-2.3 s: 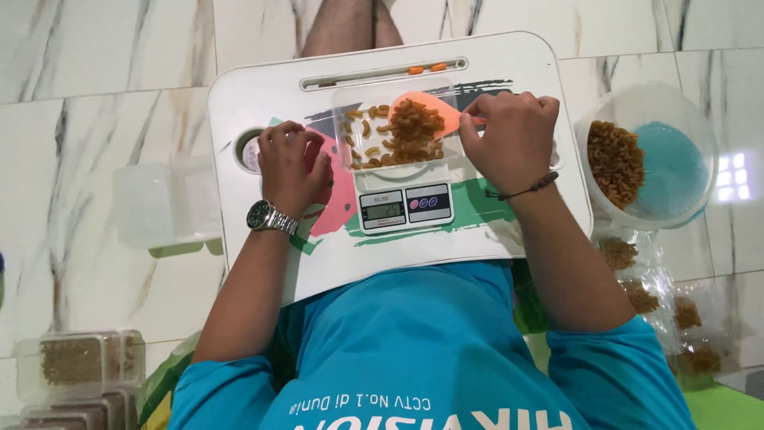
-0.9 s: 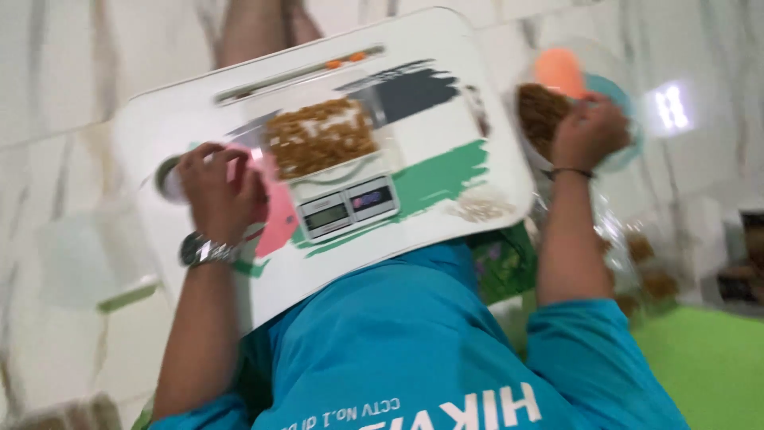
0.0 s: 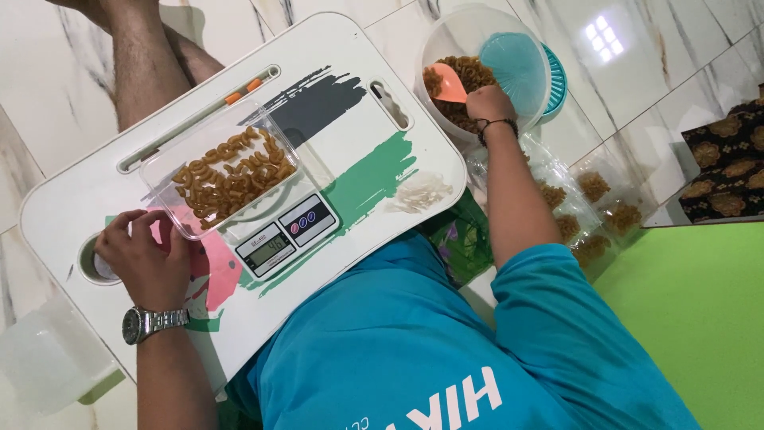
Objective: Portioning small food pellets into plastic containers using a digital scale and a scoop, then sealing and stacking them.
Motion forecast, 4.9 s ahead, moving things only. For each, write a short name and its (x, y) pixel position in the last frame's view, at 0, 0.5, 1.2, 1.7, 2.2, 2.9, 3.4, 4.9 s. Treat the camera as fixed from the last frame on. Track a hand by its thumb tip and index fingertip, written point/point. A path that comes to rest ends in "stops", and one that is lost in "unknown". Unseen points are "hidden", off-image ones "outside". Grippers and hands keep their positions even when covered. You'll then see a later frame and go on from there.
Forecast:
orange plastic scoop: (449, 84) (446, 73) (363, 66) (234, 120) (272, 103) (391, 57) (458, 101) hidden
clear rectangular plastic container: (227, 173) (227, 173) (227, 173) (227, 173) (227, 173) (227, 173) (227, 173) (175, 285)
clear plastic lid: (45, 361) (45, 361) (45, 361) (45, 361) (45, 361) (45, 361) (45, 361) (50, 345)
left hand: (176, 229)/(162, 213) (176, 229)/(163, 214) (179, 221)/(164, 212) (183, 220)/(172, 212) (182, 218)/(171, 210) (174, 223)/(161, 213) (172, 223)/(156, 209) (117, 338)/(65, 361)
right hand: (476, 97)/(474, 104) (478, 89)/(477, 104) (424, 75)/(417, 74) (308, 105)/(301, 97) (338, 93)/(332, 90) (443, 73)/(437, 71) (474, 110)/(485, 100) (201, 237)/(189, 209)

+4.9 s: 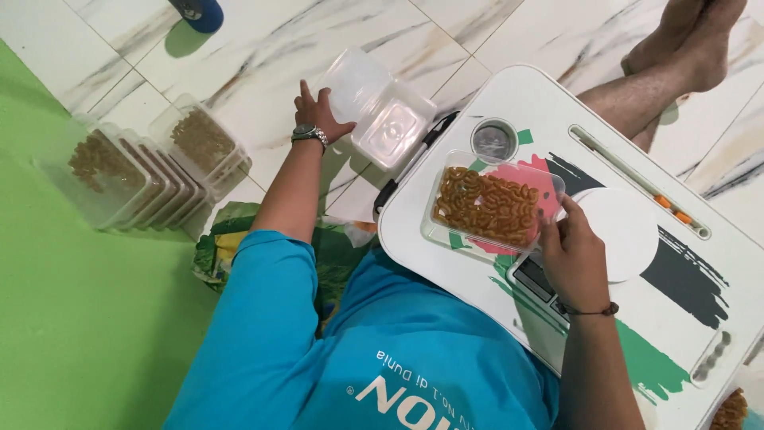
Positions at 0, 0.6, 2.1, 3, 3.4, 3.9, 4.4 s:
clear rectangular plastic container: (492, 205) (478, 205) (462, 203) (458, 202) (468, 213) (447, 154) (215, 133)
clear plastic lid: (351, 84) (494, 163) (469, 199) (464, 197) (474, 208) (448, 148) (211, 129)
left hand: (354, 125)/(327, 91) (426, 206)/(458, 142) (425, 174)/(417, 166) (423, 174)/(415, 165) (425, 159)/(422, 152) (443, 202)/(400, 171) (227, 154)/(213, 154)
right hand: (548, 219)/(562, 197) (589, 209)/(577, 189) (528, 220)/(532, 205) (526, 203)/(520, 210) (534, 222)/(529, 217) (507, 211)/(505, 199) (482, 225)/(469, 219)

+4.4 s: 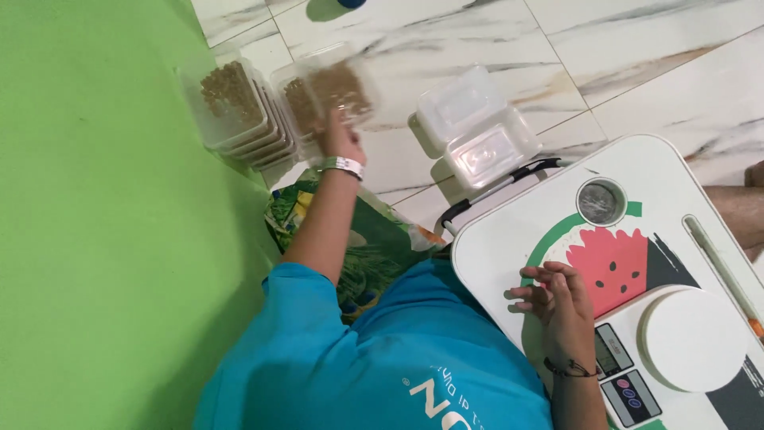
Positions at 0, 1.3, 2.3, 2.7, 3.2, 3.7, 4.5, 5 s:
clear rectangular plastic container: (337, 91) (309, 88) (309, 88) (309, 88) (309, 88) hidden hidden hidden
clear plastic lid: (337, 86) (306, 83) (306, 83) (306, 83) (306, 83) hidden hidden hidden
clear rectangular plastic container: (491, 152) (491, 152) (505, 147) (707, 292) (680, 331) (652, 289) stops
left hand: (340, 113)/(326, 108) (352, 125)/(355, 130) (501, 153)/(506, 145) (659, 271)/(659, 270) (649, 335)/(672, 333) (644, 228)/(649, 218) (601, 224)/(607, 212) (597, 224)/(604, 212)
right hand: (559, 273)/(545, 262) (552, 280)/(537, 267) (544, 283)/(531, 270) outside (729, 414)/(742, 403) outside outside outside

